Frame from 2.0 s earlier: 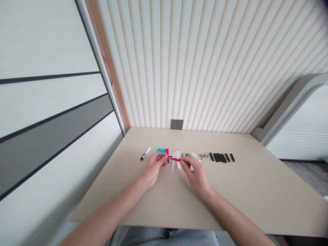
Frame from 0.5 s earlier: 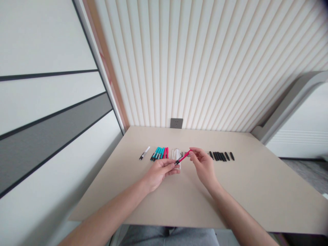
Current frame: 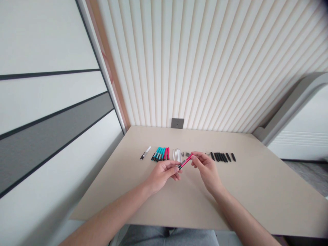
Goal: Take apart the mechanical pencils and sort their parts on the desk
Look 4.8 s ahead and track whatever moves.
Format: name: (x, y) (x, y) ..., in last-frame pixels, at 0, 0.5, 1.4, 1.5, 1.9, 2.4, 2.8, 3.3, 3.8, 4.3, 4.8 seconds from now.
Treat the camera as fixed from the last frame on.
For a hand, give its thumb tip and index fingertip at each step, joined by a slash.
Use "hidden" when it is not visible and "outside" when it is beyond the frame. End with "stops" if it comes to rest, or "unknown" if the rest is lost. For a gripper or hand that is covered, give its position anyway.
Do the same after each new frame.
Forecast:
pink mechanical pencil barrel: (185, 162) (192, 174) (186, 168) (186, 168) (183, 165) (182, 161) (183, 163) (183, 162) (181, 159) (177, 169) (182, 160)
left hand: (180, 168)/(182, 164) (185, 179)/(187, 176) (182, 175)/(184, 168) (181, 173)/(184, 167) (177, 167)/(179, 165) (175, 165)/(177, 161) (176, 166)/(179, 162) (176, 164)/(178, 162) (174, 163)/(177, 160) (175, 164)/(178, 161) (176, 166)/(178, 163)
right hand: (194, 156)/(191, 154) (202, 175)/(201, 172) (195, 168)/(193, 168) (195, 169)/(194, 168) (207, 159)/(204, 160) (202, 161)/(199, 163) (197, 162)/(194, 162) (196, 162)/(193, 163) (186, 161)/(183, 155) (179, 172)/(173, 168) (187, 162)/(185, 158)

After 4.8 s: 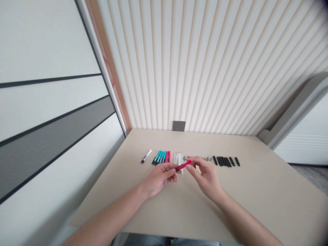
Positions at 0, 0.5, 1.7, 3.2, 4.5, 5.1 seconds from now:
pink mechanical pencil barrel: (183, 165) (186, 163) (188, 170) (170, 157) (171, 157) (172, 160)
left hand: (177, 171)/(179, 168) (177, 171)/(178, 169) (182, 179)/(184, 171) (164, 160)/(166, 157) (166, 162)/(168, 158) (167, 163)/(169, 159)
right hand: (188, 167)/(186, 163) (192, 163)/(190, 159) (195, 165)/(193, 166) (180, 170)/(178, 172) (179, 179)/(177, 180) (179, 180)/(179, 181)

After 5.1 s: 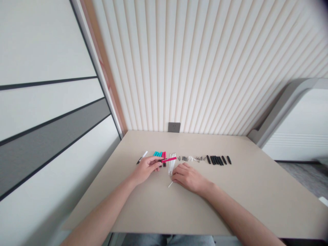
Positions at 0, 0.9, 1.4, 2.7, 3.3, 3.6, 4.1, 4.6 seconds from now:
pink mechanical pencil barrel: (168, 160) (172, 165) (177, 172) (177, 168) (176, 166) (177, 166) (175, 167) (168, 157)
thin white inner tube: (172, 182) (184, 165) hidden (187, 168) (187, 167) (187, 167) (188, 167) (180, 155)
left hand: (162, 164)/(164, 160) (165, 169)/(167, 165) (172, 179)/(175, 172) (170, 172)/(173, 168) (169, 169)/(171, 165) (169, 169)/(171, 166) (169, 170)/(170, 168) (162, 161)/(163, 159)
right hand: (174, 180)/(174, 181) (191, 166)/(187, 168) (185, 173)/(182, 174) (191, 167)/(187, 159) (190, 164)/(186, 159) (189, 165)/(189, 159) (191, 160)/(187, 162) (193, 160)/(190, 159)

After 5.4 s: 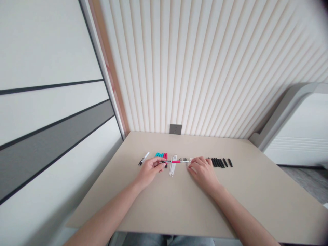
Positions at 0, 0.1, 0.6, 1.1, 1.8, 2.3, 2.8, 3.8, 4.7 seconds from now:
black pencil grip: (209, 161) (209, 161) (209, 161) (209, 161) (209, 161) hidden hidden (195, 157) (187, 164)
right hand: (190, 167)/(190, 169) (191, 167)/(190, 170) (196, 161)/(192, 159) (196, 161)/(194, 158) (192, 164)/(189, 159) (206, 154)/(203, 153) (209, 160)/(208, 157) (199, 157)/(198, 156) (191, 167)/(190, 164)

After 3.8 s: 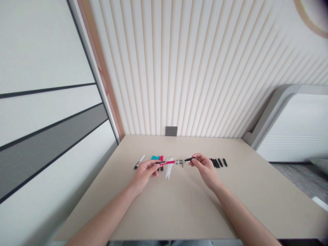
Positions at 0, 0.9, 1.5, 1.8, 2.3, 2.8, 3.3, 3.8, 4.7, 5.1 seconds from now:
pink mechanical pencil barrel: (167, 163) (169, 167) (169, 166) (171, 168) (171, 168) (170, 168) (169, 166) (169, 170) (169, 167) (167, 163)
black pencil grip: (190, 159) (182, 166) (182, 166) (183, 169) (184, 169) (182, 169) (182, 165) (181, 173) (181, 169) (180, 162)
right hand: (194, 159)/(193, 158) (186, 169)/(185, 166) (186, 168)/(184, 164) (187, 166)/(187, 177) (187, 165)/(188, 176) (186, 168)/(187, 178) (185, 170)/(183, 167) (184, 176)/(187, 183) (185, 172)/(184, 173) (197, 164)/(194, 164)

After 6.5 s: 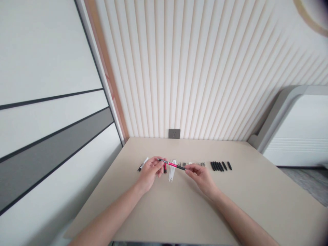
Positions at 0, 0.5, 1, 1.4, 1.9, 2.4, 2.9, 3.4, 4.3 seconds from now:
pink mechanical pencil barrel: (170, 163) (171, 158) (170, 159) (171, 159) (170, 160) (170, 163) (175, 161) (176, 161) (177, 162)
black pencil grip: (181, 168) (181, 167) (180, 169) (181, 169) (179, 170) (176, 176) (179, 173) (178, 177) (179, 179)
left hand: (164, 162)/(163, 161) (168, 155)/(167, 152) (167, 155)/(167, 152) (167, 155)/(167, 153) (166, 155)/(167, 152) (168, 157)/(169, 152) (177, 164)/(179, 161) (178, 165)/(181, 163) (179, 167)/(182, 164)
right hand: (186, 171)/(185, 169) (183, 170)/(181, 175) (184, 170)/(180, 180) (183, 173)/(183, 178) (183, 176)/(183, 178) (178, 182)/(181, 189) (179, 179)/(184, 189) (178, 185)/(181, 195) (178, 185)/(181, 195)

